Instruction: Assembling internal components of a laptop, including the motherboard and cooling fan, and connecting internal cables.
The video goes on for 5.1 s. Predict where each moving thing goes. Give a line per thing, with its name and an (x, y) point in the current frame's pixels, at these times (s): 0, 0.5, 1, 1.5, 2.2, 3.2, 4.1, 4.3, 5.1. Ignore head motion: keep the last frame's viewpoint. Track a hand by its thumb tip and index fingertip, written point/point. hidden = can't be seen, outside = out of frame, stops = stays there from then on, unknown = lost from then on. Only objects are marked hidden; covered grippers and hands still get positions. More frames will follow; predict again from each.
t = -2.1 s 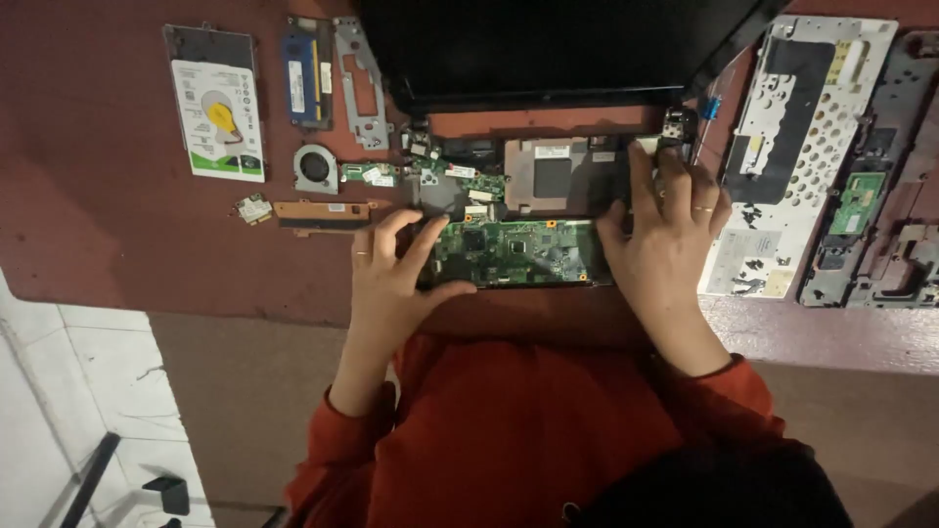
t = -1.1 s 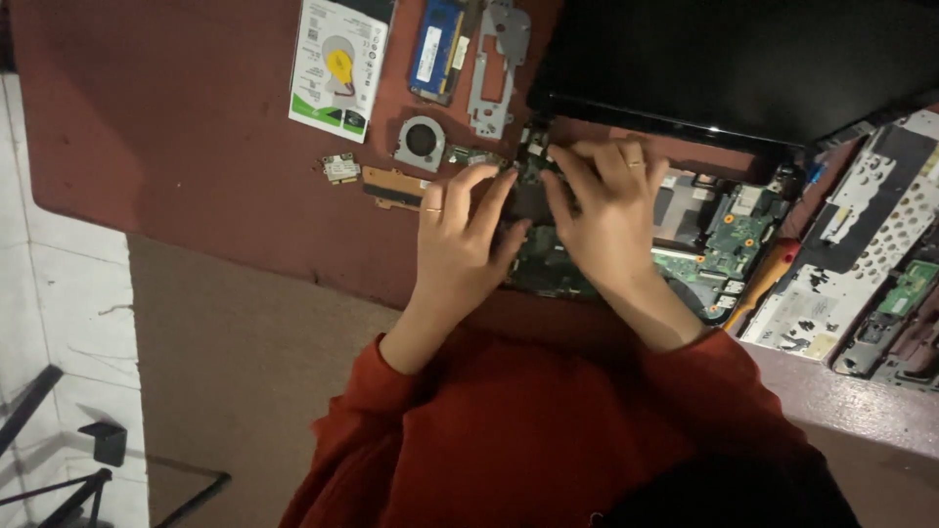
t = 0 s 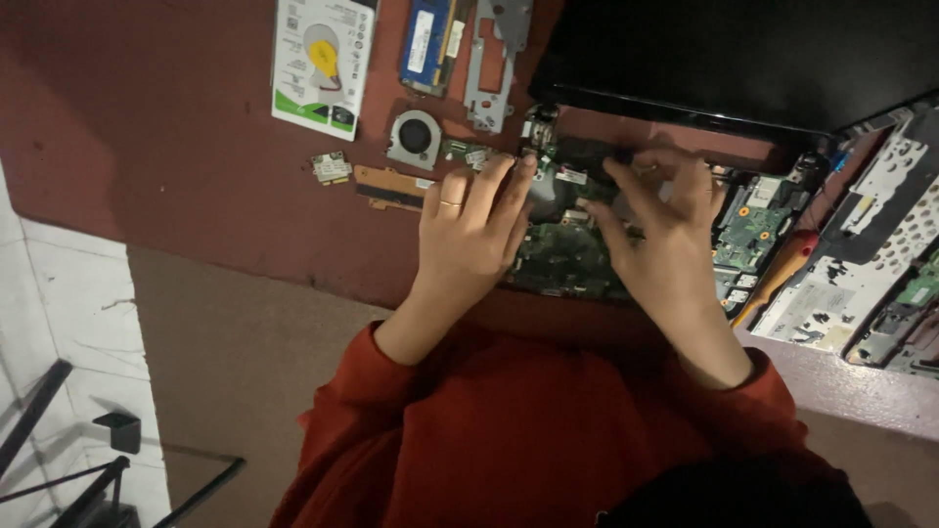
green laptop motherboard: (605, 258) (597, 254) (601, 256) (609, 263) (606, 265) (601, 263) (650, 260) (654, 259) (613, 270)
left hand: (528, 196)/(534, 155) (530, 161)/(543, 157) (548, 167)/(544, 170) (565, 174)/(562, 164) (551, 177)/(547, 164) (545, 173)/(539, 150) (532, 167)/(527, 149) (530, 174)/(525, 159) (591, 224)/(603, 191)
right hand: (593, 192)/(608, 167) (592, 203)/(614, 177) (604, 205)/(624, 175) (609, 211)/(629, 179) (623, 186)/(620, 165) (614, 189)/(617, 164) (550, 157)/(538, 154) (547, 156)/(538, 159) (616, 193)/(618, 173)

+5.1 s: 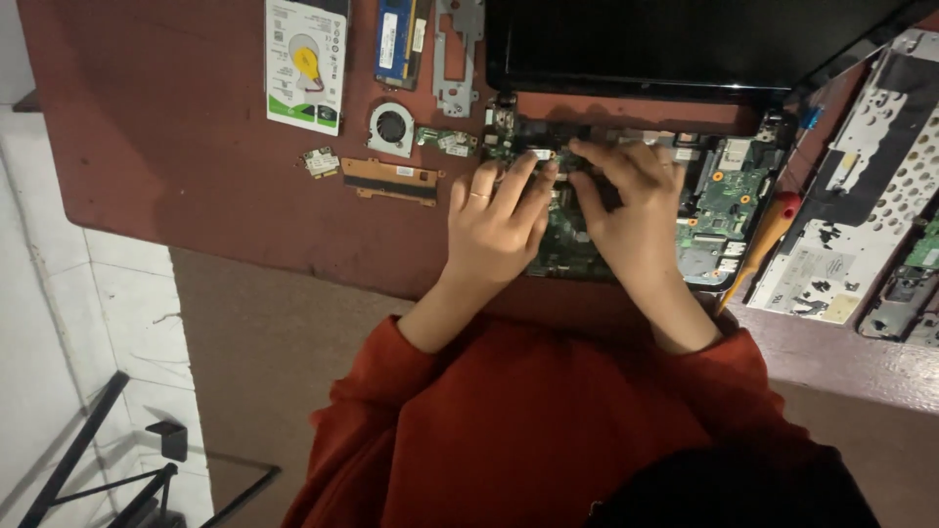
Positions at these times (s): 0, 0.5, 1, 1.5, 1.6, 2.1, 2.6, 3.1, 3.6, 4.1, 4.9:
green laptop motherboard: (578, 242) (578, 243) (601, 242) (600, 238) (598, 238) (586, 233) stops
left hand: (546, 194)/(557, 163) (557, 181)/(552, 164) (572, 187)/(579, 164) (577, 199)/(583, 157) (572, 235)/(564, 184) (553, 273)/(528, 226) (555, 272)/(535, 224) (543, 277)/(522, 243) (535, 274)/(521, 253) (535, 273)/(532, 254) (576, 299)/(557, 229)
right hand: (576, 167)/(571, 145) (576, 168)/(574, 131) (644, 251)/(655, 228) (582, 287)/(606, 239) (583, 281)/(606, 238) (583, 274)/(601, 241) (584, 270)/(603, 238) (591, 270)/(615, 245) (585, 279)/(593, 269) (712, 253)/(718, 255) (767, 254)/(782, 242)

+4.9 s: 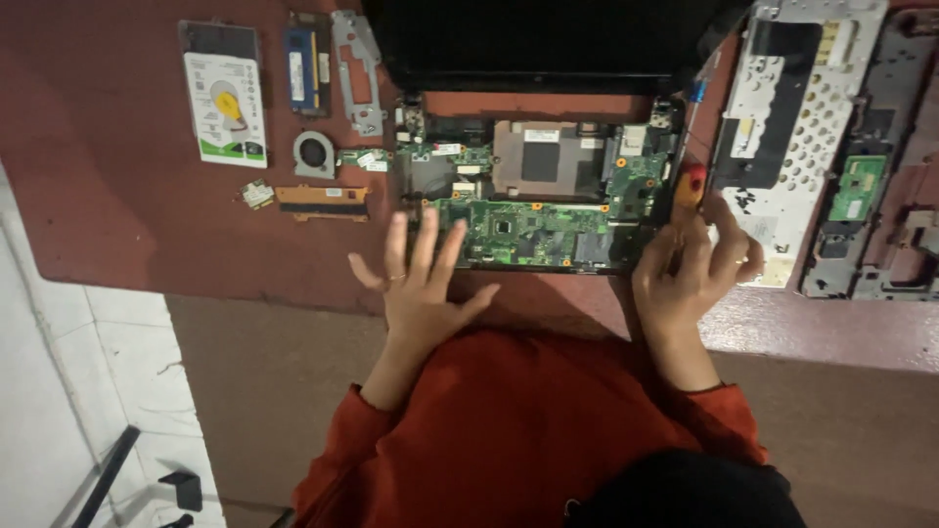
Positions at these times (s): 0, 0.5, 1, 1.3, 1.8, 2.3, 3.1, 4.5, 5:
yellow screwdriver with red cap: (682, 214) (667, 231) (667, 231) (667, 231) (667, 231) (667, 231) (667, 231) (665, 261) (579, 237)
left hand: (505, 289)/(469, 222) (502, 279)/(472, 208) (428, 230)/(419, 201) (438, 195)/(425, 200) (419, 167)/(407, 178) (480, 220)/(475, 168) (477, 229)/(437, 171) (504, 283)/(482, 213) (300, 226)/(265, 210)
right hand: (670, 222)/(681, 209) (492, 256)/(487, 214) (525, 249)/(525, 216) (528, 247)/(524, 220) (517, 252)/(516, 223) (515, 252)/(512, 225) (519, 252)/(518, 228) (686, 258)/(695, 189) (582, 225)/(602, 163)

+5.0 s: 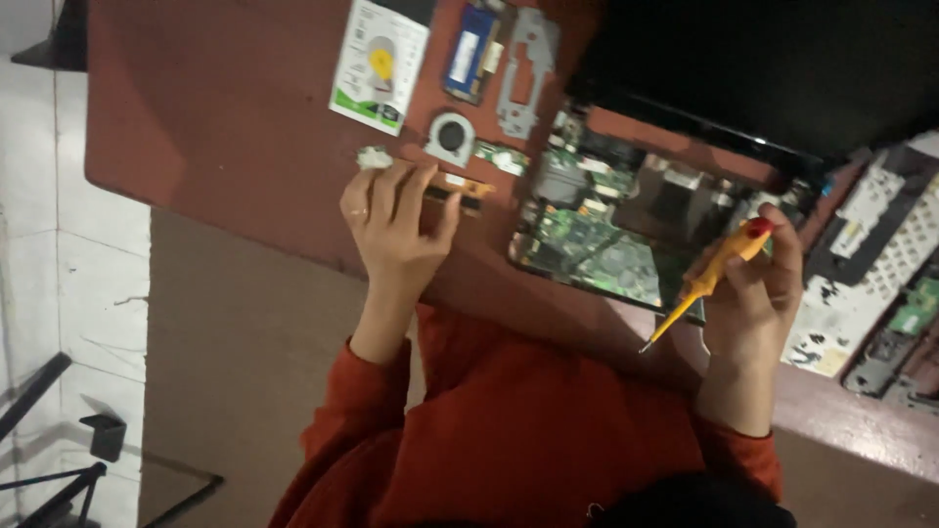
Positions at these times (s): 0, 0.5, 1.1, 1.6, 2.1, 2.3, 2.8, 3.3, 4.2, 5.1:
yellow screwdriver with red cap: (713, 273) (665, 237) (811, 280) (789, 282) (788, 275) (789, 273) (791, 278) (791, 277) (789, 281) (780, 295)
left hand: (450, 190)/(433, 165) (454, 154)/(430, 122) (487, 165)/(486, 159) (555, 160)/(572, 149) (565, 153)/(563, 155) (558, 157)/(567, 153) (557, 156)/(564, 158) (555, 170)/(564, 147) (554, 178)/(568, 149) (542, 152)/(551, 118)
right hand: (731, 263)/(769, 211) (670, 229)/(704, 164) (795, 272)/(838, 233) (776, 280)/(830, 246) (777, 275)/(821, 230) (777, 272)/(819, 225) (780, 273)/(821, 230) (780, 272)/(822, 228) (805, 250)/(823, 230) (577, 153)/(569, 125)

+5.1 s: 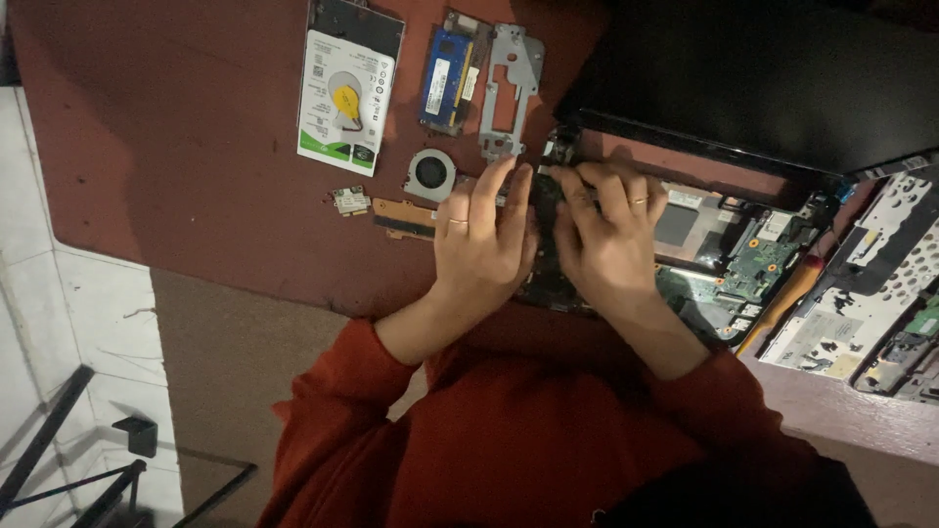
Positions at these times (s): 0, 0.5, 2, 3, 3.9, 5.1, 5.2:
small silver cooling fan: (430, 175) (430, 175) (430, 175) (430, 175) (328, 226) (392, 175) (361, 188)
left hand: (521, 202)/(529, 162) (525, 203)/(527, 167) (588, 233)/(592, 214) (449, 220)/(390, 183) (325, 268)/(280, 216) (391, 213)/(353, 176) (356, 233)/(319, 192)
right hand: (560, 192)/(550, 164) (546, 211)/(538, 175) (599, 252)/(614, 209) (606, 272)/(640, 222) (555, 250)/(536, 235) (558, 252)/(537, 244) (558, 251)/(536, 243)

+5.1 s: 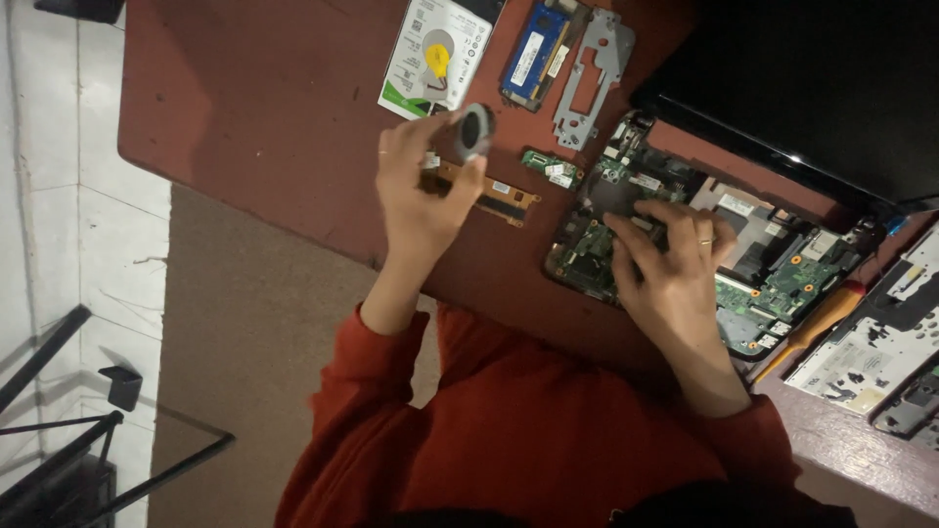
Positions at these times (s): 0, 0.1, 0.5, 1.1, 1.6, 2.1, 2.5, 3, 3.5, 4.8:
small silver cooling fan: (471, 132) (442, 138) (345, 165) (378, 172) (513, 180) (704, 187) (723, 182) (693, 204) (590, 212) (612, 205)
left hand: (484, 157)/(456, 114) (455, 165)/(424, 121) (331, 186)/(323, 144) (374, 194)/(346, 142) (497, 201)/(476, 139) (449, 120)/(440, 100) (460, 151)/(457, 138) (484, 167)/(474, 127) (587, 232)/(592, 180) (619, 204)/(627, 164)
right hand: (623, 230)/(606, 217) (624, 229)/(607, 216) (627, 239)/(611, 209) (446, 111)/(433, 105) (499, 205)/(497, 132) (699, 194)/(715, 142) (717, 185)/(735, 137) (697, 228)/(726, 170) (632, 236)/(648, 201) (688, 243)/(680, 240)

